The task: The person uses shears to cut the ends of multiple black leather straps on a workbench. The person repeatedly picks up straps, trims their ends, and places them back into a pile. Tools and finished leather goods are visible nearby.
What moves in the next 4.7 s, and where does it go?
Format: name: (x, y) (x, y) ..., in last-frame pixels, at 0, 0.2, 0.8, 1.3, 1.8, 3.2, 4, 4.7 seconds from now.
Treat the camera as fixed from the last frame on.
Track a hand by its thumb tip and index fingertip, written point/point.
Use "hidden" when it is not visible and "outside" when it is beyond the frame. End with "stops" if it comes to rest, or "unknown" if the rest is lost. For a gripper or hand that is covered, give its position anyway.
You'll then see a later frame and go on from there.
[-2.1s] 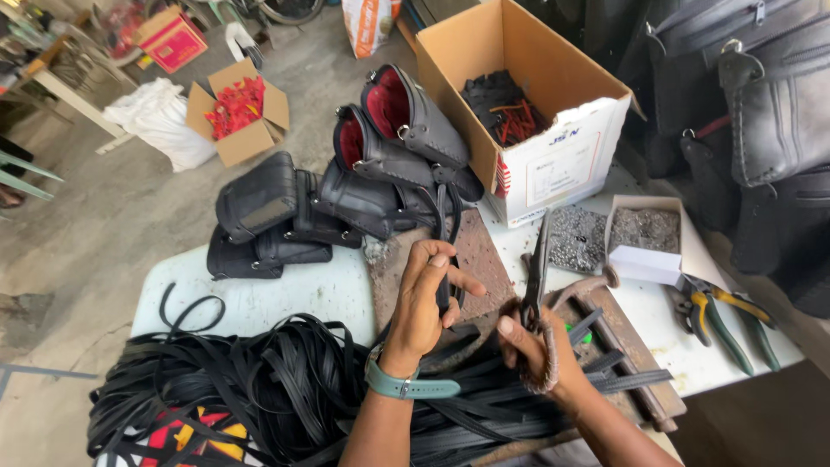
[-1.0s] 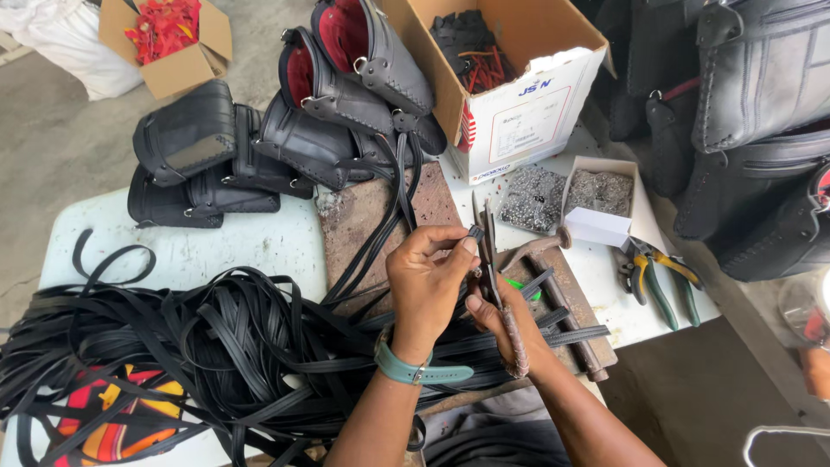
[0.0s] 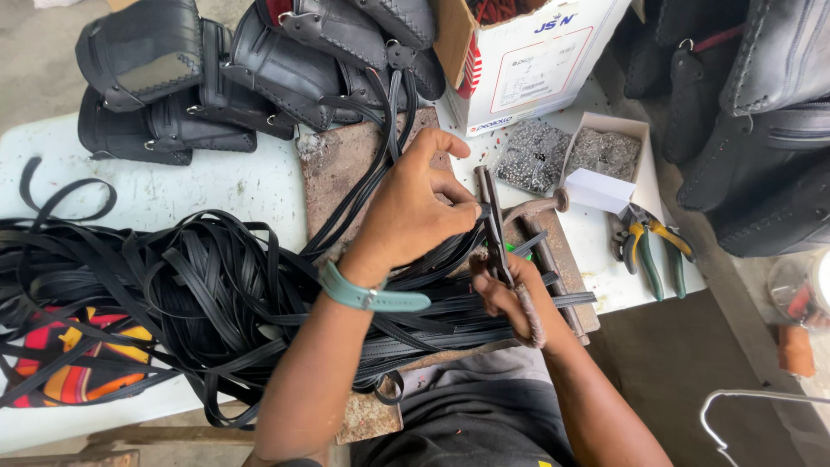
large metal shears with wrapped handle: (501, 257) (513, 255) (510, 254) (557, 257) (519, 260) (491, 255) (495, 256) (502, 252)
black leather strap: (451, 249) (450, 247) (448, 246) (334, 162) hidden hidden hidden hidden
black leather strap: hidden hidden hidden hidden (455, 233) (434, 237) (440, 241) (432, 234)
left hand: (474, 208)/(462, 152) (471, 210)/(469, 145) (471, 215)/(472, 156) (424, 172)/(425, 143) (456, 225)/(447, 222) (453, 204)/(443, 193) (459, 204)/(443, 162) (455, 194)/(440, 160)
right hand: (475, 280)/(484, 283) (500, 290)/(511, 284) (500, 283)/(514, 289) (531, 271)/(529, 287) (496, 268)/(495, 280) (467, 279)/(475, 277) (476, 282)/(481, 282) (480, 278)/(490, 290)

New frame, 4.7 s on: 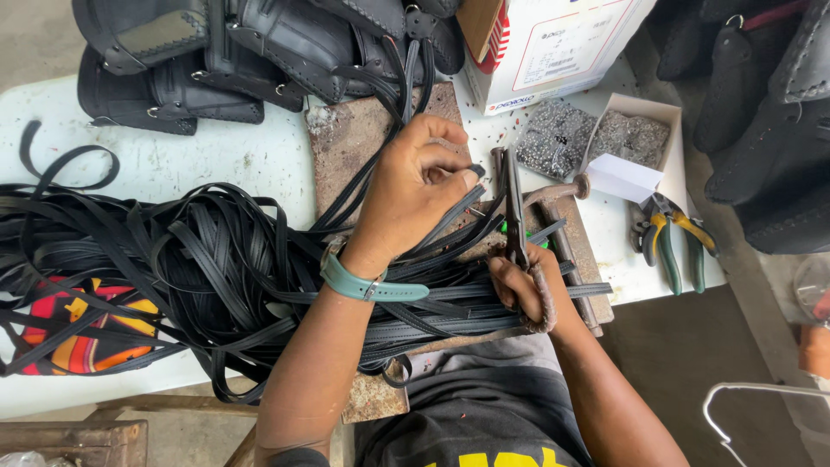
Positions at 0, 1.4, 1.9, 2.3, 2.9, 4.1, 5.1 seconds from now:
large metal shears with wrapped handle: (516, 239) (534, 241) (523, 244) (483, 231) (483, 230) (524, 245) (545, 244)
black leather strap: (447, 218) (377, 154) hidden hidden hidden hidden hidden
black leather strap: hidden (462, 202) (458, 188) (437, 204) (449, 216) (451, 228) (365, 194)
left hand: (474, 176)/(460, 139) (447, 174)/(447, 166) (465, 191)/(465, 178) (456, 170)/(454, 158) (465, 181)/(456, 164) (472, 190)/(467, 133) (481, 220)/(466, 209)
right hand: (492, 264)/(501, 277) (510, 251)/(515, 280) (497, 249)/(496, 266) (460, 245)/(464, 245) (459, 247)/(464, 256) (503, 271)/(524, 269) (522, 257)/(525, 269)

